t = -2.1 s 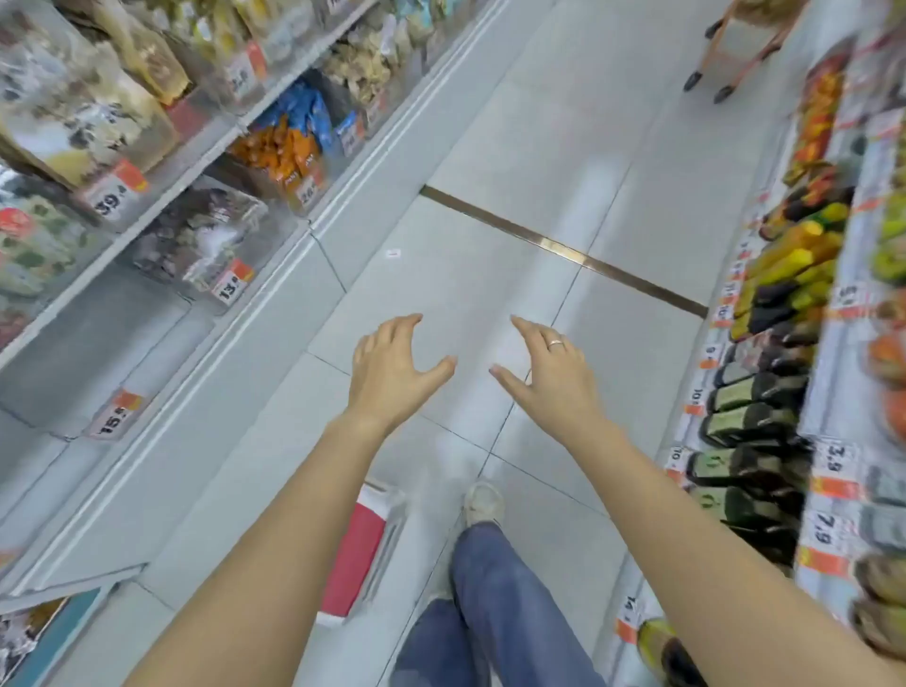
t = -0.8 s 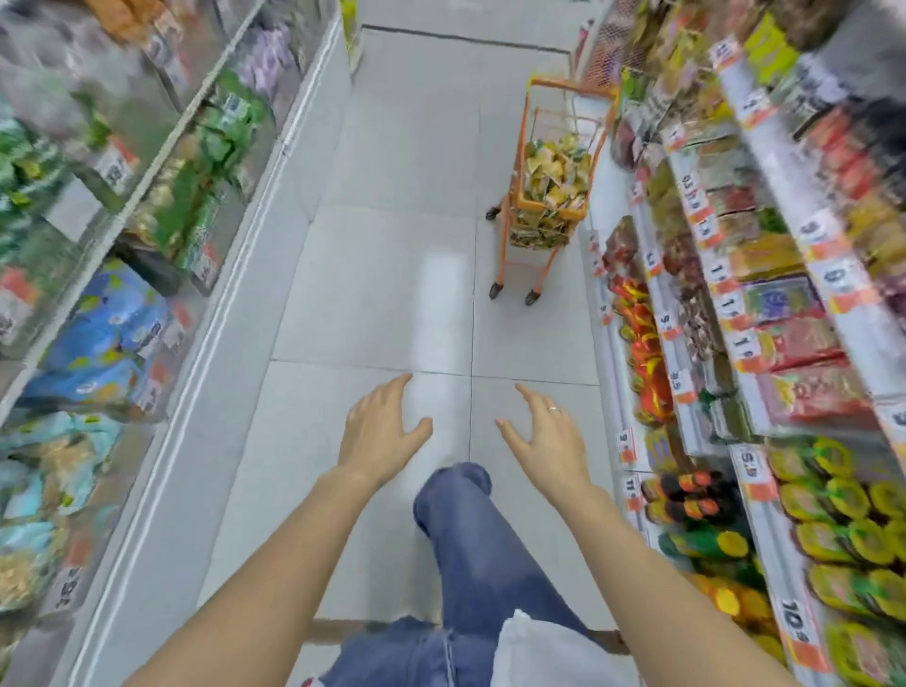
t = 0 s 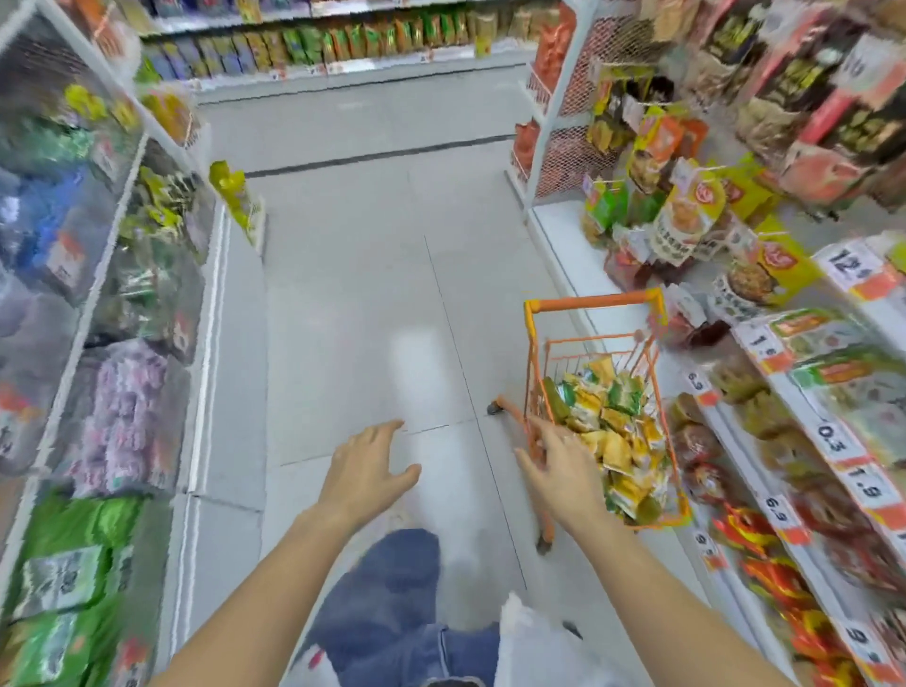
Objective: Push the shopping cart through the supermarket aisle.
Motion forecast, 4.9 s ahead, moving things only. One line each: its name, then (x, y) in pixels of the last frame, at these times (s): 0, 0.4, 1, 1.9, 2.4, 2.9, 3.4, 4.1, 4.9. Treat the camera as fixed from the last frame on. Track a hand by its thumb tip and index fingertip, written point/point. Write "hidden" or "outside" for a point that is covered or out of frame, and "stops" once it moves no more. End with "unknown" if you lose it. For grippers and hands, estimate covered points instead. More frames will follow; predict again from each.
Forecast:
orange shopping cart: (606, 425) (606, 425) (588, 435) (582, 531) outside outside outside hidden hidden
left hand: (416, 460)/(397, 415) (516, 239)/(513, 236) (641, 258)/(659, 273) (632, 358)/(637, 366) (683, 558)/(685, 561) outside outside unknown
right hand: (518, 448)/(529, 420) (571, 292)/(585, 310) (600, 292)/(595, 313) (574, 362)/(549, 372) (613, 578)/(575, 570) outside outside unknown

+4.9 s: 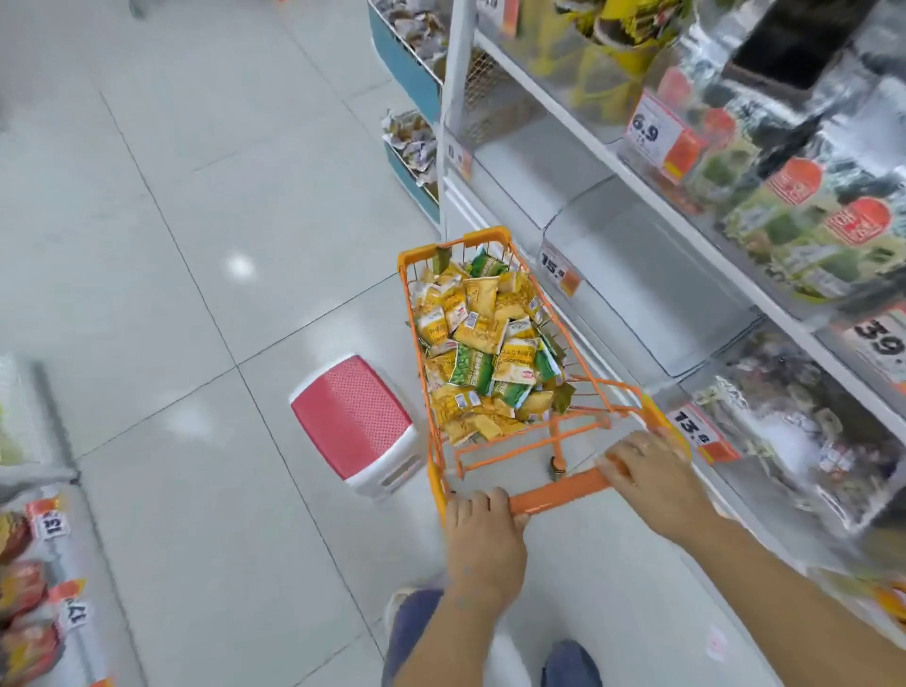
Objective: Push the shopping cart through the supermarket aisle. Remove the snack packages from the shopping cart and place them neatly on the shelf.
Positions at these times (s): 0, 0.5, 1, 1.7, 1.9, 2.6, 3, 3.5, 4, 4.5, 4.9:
orange shopping cart: (488, 361) (500, 374) (479, 386) (498, 406) (510, 397) (534, 402) (531, 384) stops
yellow snack packet: hidden hidden (543, 271) (543, 271) (543, 271) (516, 283) (527, 273) (514, 217) (550, 174) (610, 176) (583, 174)
left hand: (517, 516)/(501, 524) (542, 427)/(565, 424) (460, 265)/(470, 268) (517, 243)/(525, 237) (516, 243)/(526, 238) (487, 259)/(503, 246) (498, 239)/(505, 240) (512, 225)/(527, 217) (553, 180)/(559, 173) (615, 184)/(610, 181) (598, 155)/(610, 152)
right hand: (596, 457)/(605, 467) (614, 433)/(639, 440) (623, 433)/(648, 443) (612, 436)/(661, 461) (541, 298)/(570, 299) (501, 278)/(524, 275) (525, 270)/(525, 267) (522, 210)/(521, 215) (571, 184)/(605, 174) (571, 192)/(597, 188) (566, 188)/(603, 191)

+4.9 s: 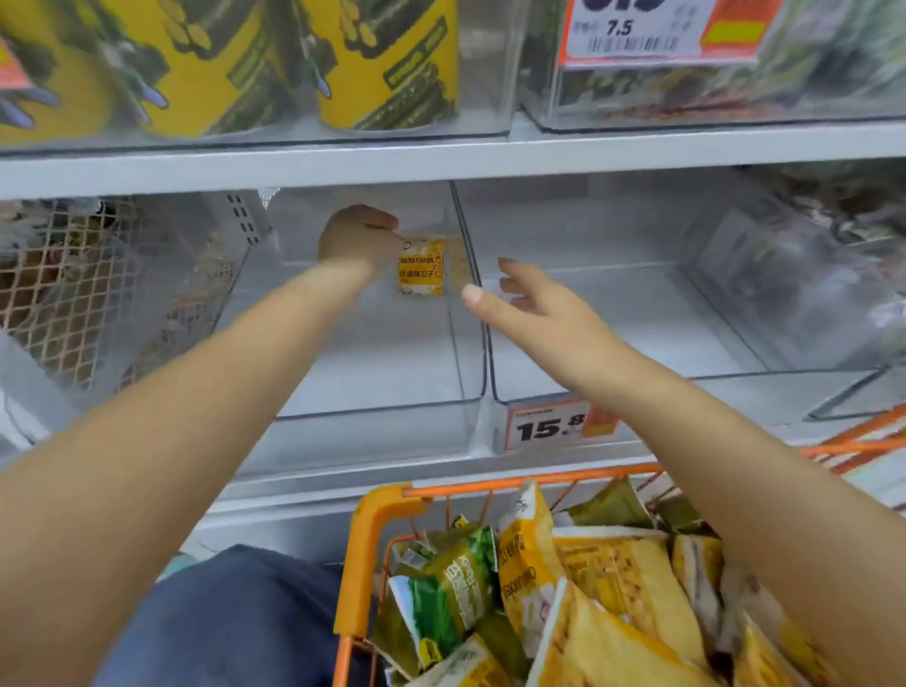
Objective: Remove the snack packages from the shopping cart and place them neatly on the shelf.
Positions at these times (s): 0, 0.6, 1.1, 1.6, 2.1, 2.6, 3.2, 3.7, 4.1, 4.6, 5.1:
yellow snack packet: (609, 644) (610, 656) (598, 428) (568, 431) (504, 405) (387, 271) (414, 266) (416, 267) (422, 260) stops
yellow snack packet: (527, 564) (527, 564) (527, 564) (527, 564) (527, 564) (527, 564) (527, 564) (527, 564) (527, 564) (559, 476) (516, 402)
left hand: (395, 242)/(403, 229) outside/(592, 629) (598, 479)/(574, 496) (616, 436)/(577, 387) (497, 331)/(519, 338) (387, 281)/(381, 267) (421, 277)/(396, 275) (422, 266)/(385, 253) (515, 384)/(535, 386) (572, 461)/(546, 458) (524, 426)/(519, 370)
right hand: (460, 292)/(488, 259) (583, 446)/(586, 455) (693, 365)/(578, 443) (607, 394)/(577, 391) (537, 397)/(556, 405) (460, 327)/(496, 289) (453, 364)/(470, 324) (451, 366)/(471, 322) (540, 396)/(552, 399) (644, 386)/(569, 421) (532, 365)/(522, 369)

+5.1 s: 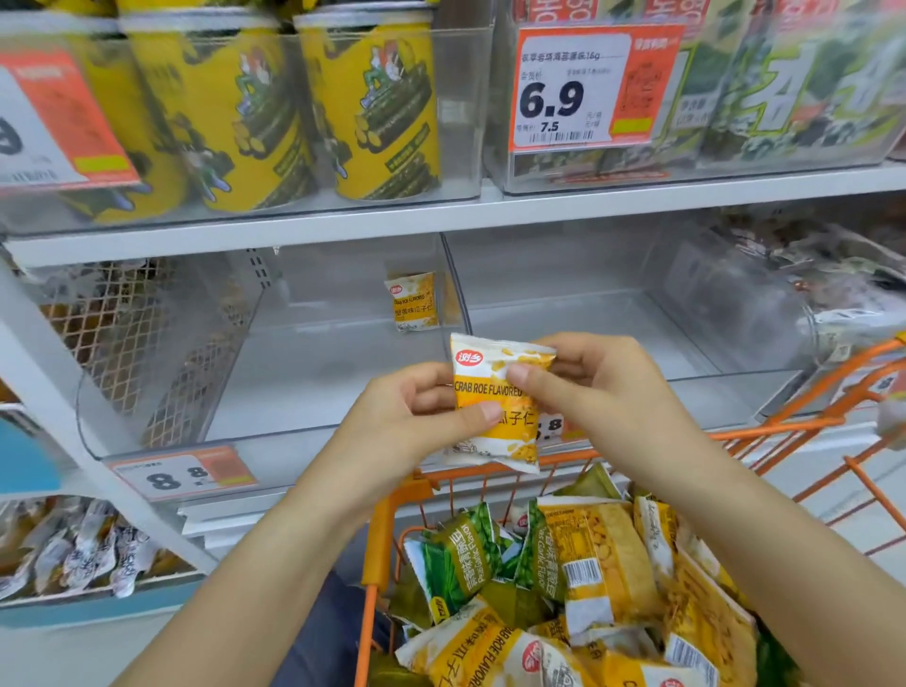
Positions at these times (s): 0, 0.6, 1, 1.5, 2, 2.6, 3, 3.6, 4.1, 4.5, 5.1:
yellow snack packet: (497, 401) (412, 308) (416, 306) (419, 320) stops
yellow snack packet: (599, 564) (599, 564) (599, 564) (599, 564) (593, 559) (525, 429) (525, 390) (506, 396) (383, 307) (416, 333) (419, 322)
left hand: (500, 413)/(498, 374) (417, 313)/(407, 306) (416, 308)/(401, 302) (409, 292)/(401, 272) (530, 524)/(628, 488) (549, 430)/(558, 433) (531, 409)/(528, 402) (469, 362)/(480, 356) (386, 321)/(377, 302) (421, 333)/(403, 327) (420, 329)/(387, 301)
right hand: (505, 369)/(498, 372) (456, 366)/(464, 374) (458, 364)/(476, 392) (456, 367)/(461, 361) (546, 394)/(531, 384) (593, 369)/(554, 389) (568, 383)/(578, 402) (514, 457)/(508, 434) (461, 369)/(479, 344) (474, 377)/(478, 402) (468, 372)/(473, 395)

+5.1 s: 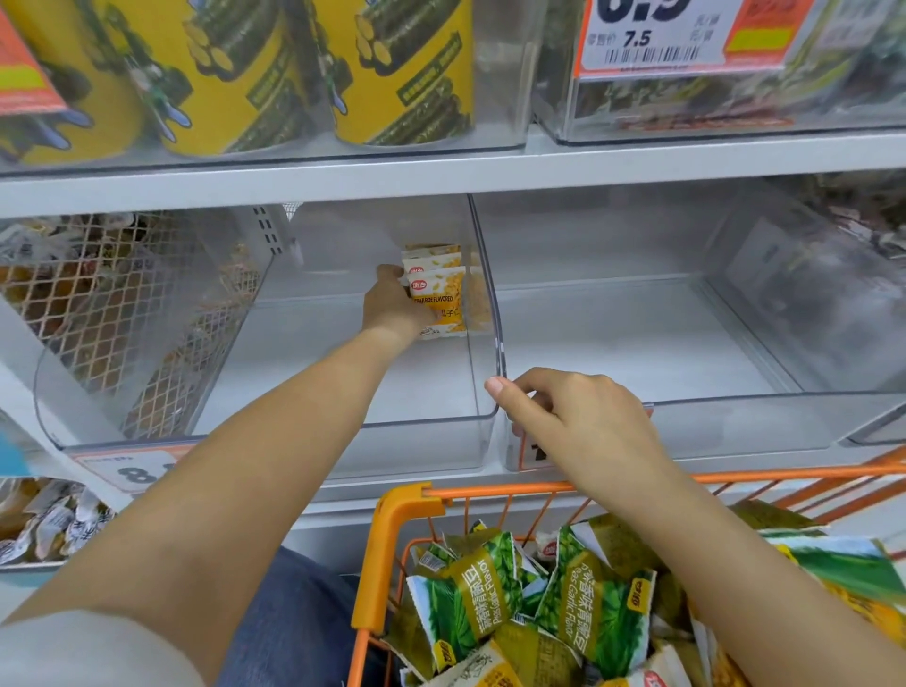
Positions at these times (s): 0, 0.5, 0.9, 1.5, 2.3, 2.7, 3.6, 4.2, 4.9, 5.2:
green garlic pea packet: (464, 599) (464, 599) (487, 597) (600, 479) (518, 278) (512, 271) (509, 256) stops
green garlic pea packet: (597, 602) (597, 602) (597, 602) (597, 602) hidden hidden (618, 633) (594, 387) (532, 295) (522, 267)
left hand: (440, 310)/(404, 276) (489, 345)/(476, 373) (529, 613)/(508, 530) (627, 440)/(609, 398) (512, 280)/(496, 255) (512, 283)/(495, 256) (624, 648)/(651, 577) (569, 346)/(577, 363) (526, 327)/(496, 273) (528, 325)/(495, 269)
right hand: (494, 374)/(497, 397) (603, 395)/(580, 392) (582, 478)/(562, 464) (591, 507)/(586, 459) (518, 279)/(529, 273) (506, 273)/(526, 290) (656, 442)/(645, 462) (609, 381)/(602, 388) (521, 293)/(538, 293) (511, 279)/(523, 283)

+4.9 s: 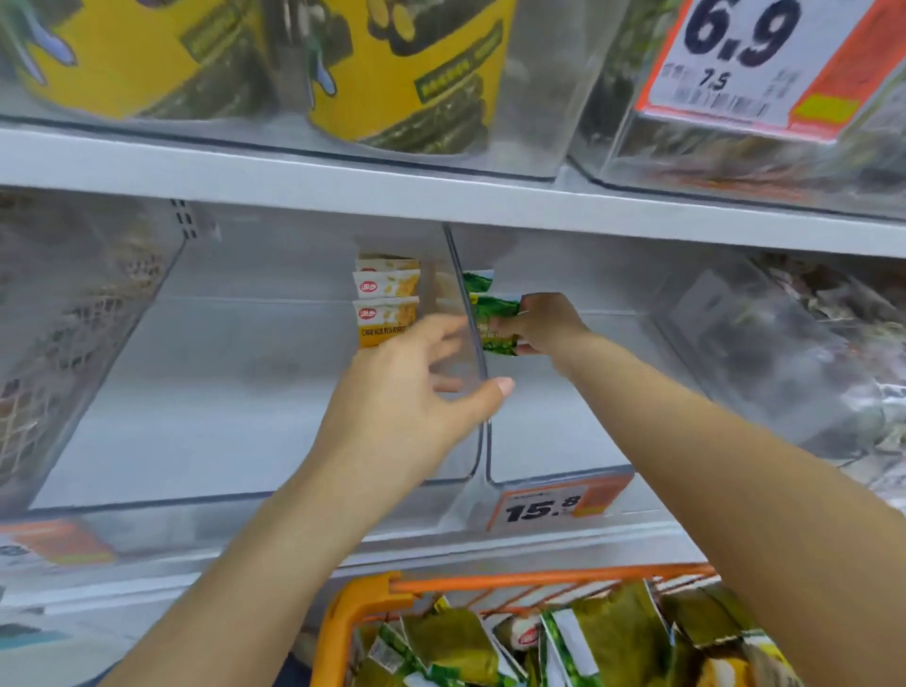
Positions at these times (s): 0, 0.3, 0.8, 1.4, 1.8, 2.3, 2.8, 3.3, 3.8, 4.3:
green garlic pea packet: (497, 324) (485, 290) (483, 314) stops
yellow snack packet: outside outside outside outside outside (535, 527) (385, 357) (400, 337) (394, 342) (455, 459)
left hand: (515, 379)/(479, 309) (517, 378)/(477, 304) (532, 392)/(504, 317) outside/(710, 672) (717, 597)/(724, 609) (523, 516)/(539, 468) (386, 367)/(370, 344) (398, 336)/(366, 296) (398, 317)/(356, 298) outside
right hand: (485, 320)/(504, 322) (473, 302)/(486, 308) (551, 326)/(550, 324) (732, 545)/(730, 556) outside/(699, 616) (513, 448)/(532, 418) (527, 466)/(504, 460) (509, 448)/(500, 455) (509, 450)/(504, 464) (571, 558)/(537, 557)

